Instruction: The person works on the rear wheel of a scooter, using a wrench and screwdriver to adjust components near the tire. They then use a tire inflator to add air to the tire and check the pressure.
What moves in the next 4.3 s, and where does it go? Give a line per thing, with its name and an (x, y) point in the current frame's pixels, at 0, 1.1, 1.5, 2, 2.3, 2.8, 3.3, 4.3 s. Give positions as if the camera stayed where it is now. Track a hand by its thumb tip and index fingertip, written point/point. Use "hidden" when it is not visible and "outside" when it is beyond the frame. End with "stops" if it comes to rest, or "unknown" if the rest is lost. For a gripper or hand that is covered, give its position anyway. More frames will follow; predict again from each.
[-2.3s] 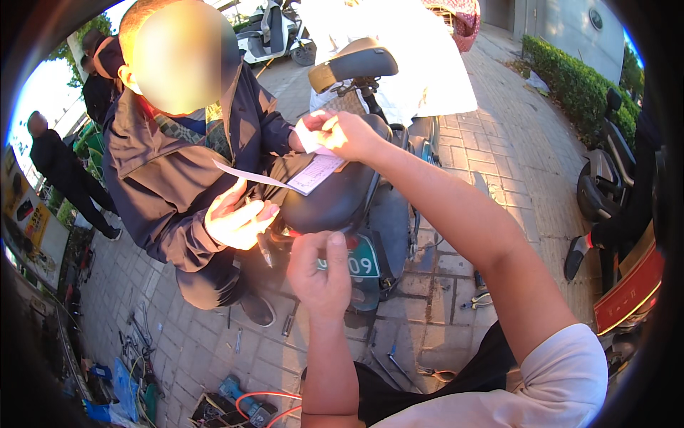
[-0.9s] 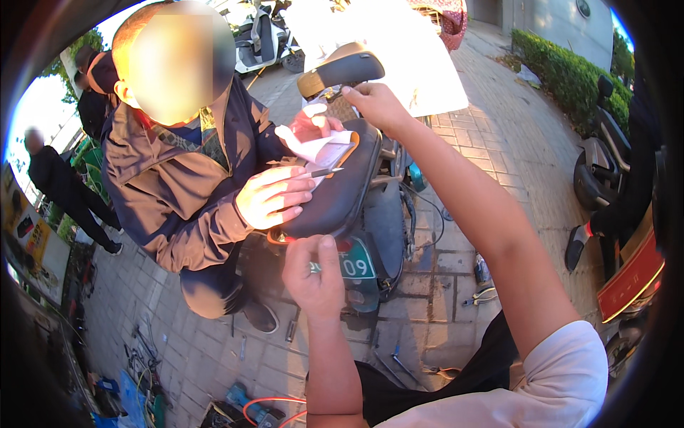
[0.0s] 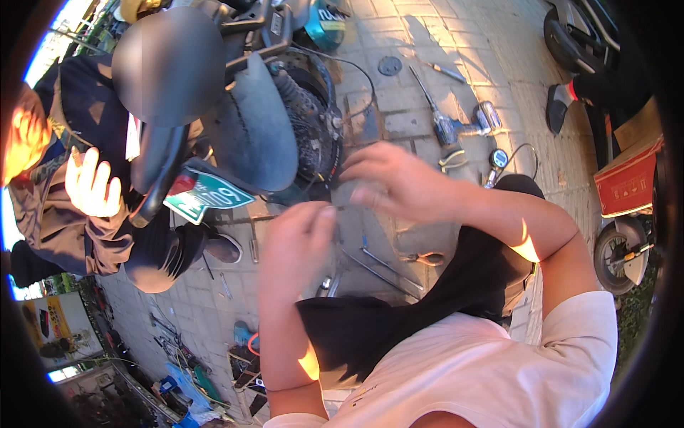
tire inflator with pressure gauge: (498, 160) (498, 160) (498, 160) (494, 163) (492, 164) (498, 176) (496, 206) (448, 202)
orange air hose: (252, 342) (273, 330) (256, 339) (300, 314) hidden hidden hidden hidden
left hand: (331, 226)/(328, 214) (331, 301)/(319, 293) (326, 283)/(321, 287) (318, 261)/(318, 253) (365, 253)/(354, 243) (376, 246)/(370, 239) (421, 244)/(422, 235) (388, 236)/(383, 232)
right hand: (358, 202)/(351, 182) (386, 259)/(389, 254) (443, 162)/(447, 156) (500, 173)/(498, 169) (489, 162)/(491, 144) (492, 181)/(499, 158) (483, 222)/(501, 188) (449, 203)/(463, 172)

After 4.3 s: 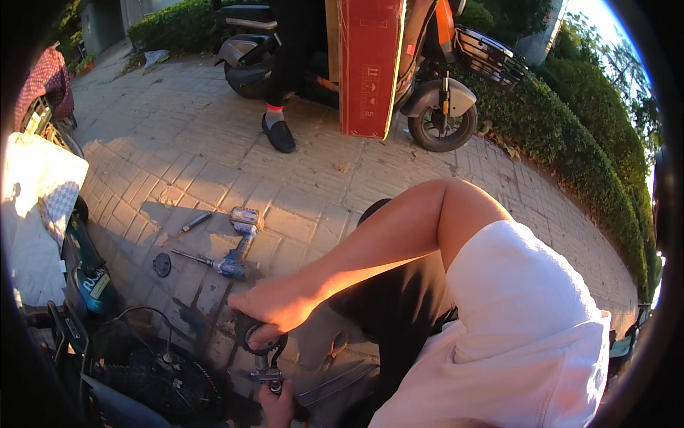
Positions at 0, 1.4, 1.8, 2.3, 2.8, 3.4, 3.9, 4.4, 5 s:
tire inflator with pressure gauge: (262, 342) (247, 334) (256, 341) (264, 359) (252, 353) (220, 346) (272, 352) (270, 356) (271, 358)
left hand: (290, 382)/(285, 382) (288, 391)/(285, 389) (289, 388)/(285, 390) (294, 395)/(289, 395) (286, 390)/(279, 397) (281, 384)/(280, 393) (309, 393)/(307, 397) (308, 387)/(307, 392) (310, 383)/(308, 387)
right hand: (260, 346)/(245, 311) (238, 343)/(241, 313) (258, 355)/(246, 324) (266, 375)/(262, 340) (249, 363)/(250, 328) (237, 224)/(233, 224) (237, 251)/(239, 252) (249, 252)/(245, 251) (241, 253)/(240, 252)

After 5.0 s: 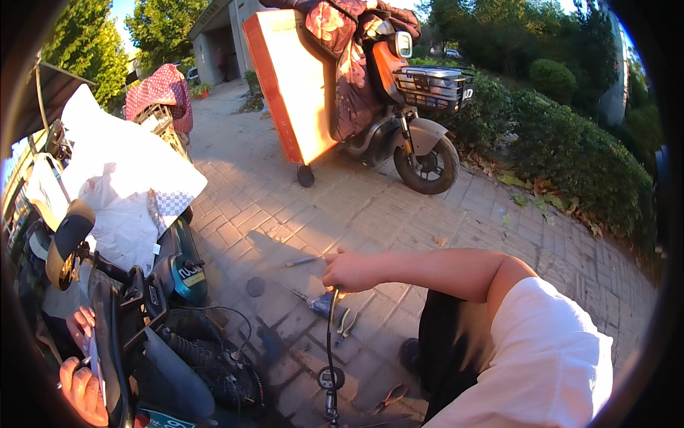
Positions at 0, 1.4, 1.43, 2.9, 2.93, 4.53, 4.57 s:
tire inflator with pressure gauge: (331, 379) (279, 355) (283, 355) (441, 240) (443, 235) (396, 220) (394, 213)
left hand: (348, 421)/(344, 425) (363, 415)/(360, 419) (369, 419)/(367, 424) unknown
right hand: (340, 290)/(339, 289) (298, 325)/(300, 316) (306, 332)/(311, 324) (482, 222)/(485, 251) (485, 218)/(487, 248) (391, 216)/(388, 232) (386, 207)/(382, 223)

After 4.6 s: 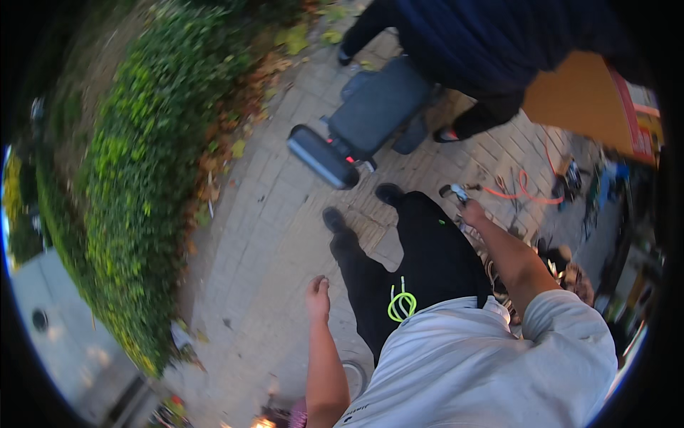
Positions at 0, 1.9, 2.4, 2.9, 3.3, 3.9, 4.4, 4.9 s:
tire inflator with pressure gauge: (451, 193) (419, 205) (418, 202) (434, 206) (427, 195) (447, 158) (427, 150) (451, 145)
gray and orange scooter: (379, 107) (379, 107) (379, 107) (405, 69) (420, 47) (427, 34) (471, 44) (471, 44)
right hand: (458, 202)/(465, 205) (391, 133)/(388, 129) (400, 118)/(397, 118) (451, 141)/(444, 137) (487, 160)/(481, 152) (459, 111)/(456, 114) (394, 102)/(391, 105) (412, 114)/(407, 115)

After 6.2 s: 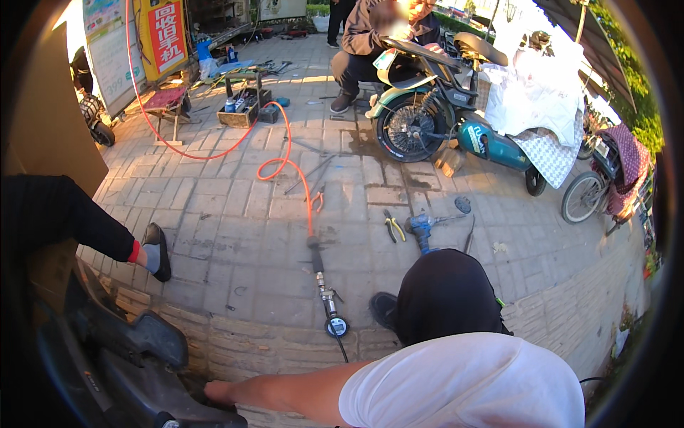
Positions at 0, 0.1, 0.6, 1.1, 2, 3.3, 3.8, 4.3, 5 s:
left hand: outside outside outside/(290, 423) (306, 408)/(289, 389) outside/(309, 426) outside stops

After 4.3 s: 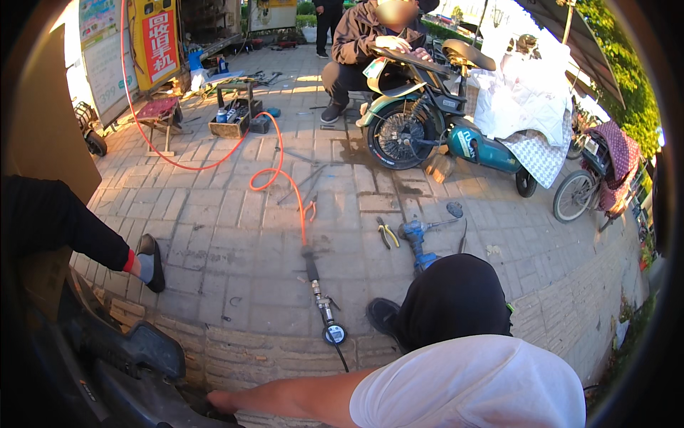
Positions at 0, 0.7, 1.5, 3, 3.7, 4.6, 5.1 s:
tire inflator with pressure gauge: (335, 333) (332, 333) (333, 333) (319, 335) (311, 340) (311, 322) (330, 328)
right hand: (216, 417)/(205, 413) (214, 418)/(204, 412) (214, 410)/(210, 403) (231, 411)/(232, 404) (217, 416)/(217, 411) (229, 398)/(229, 397) (332, 302)/(325, 305)

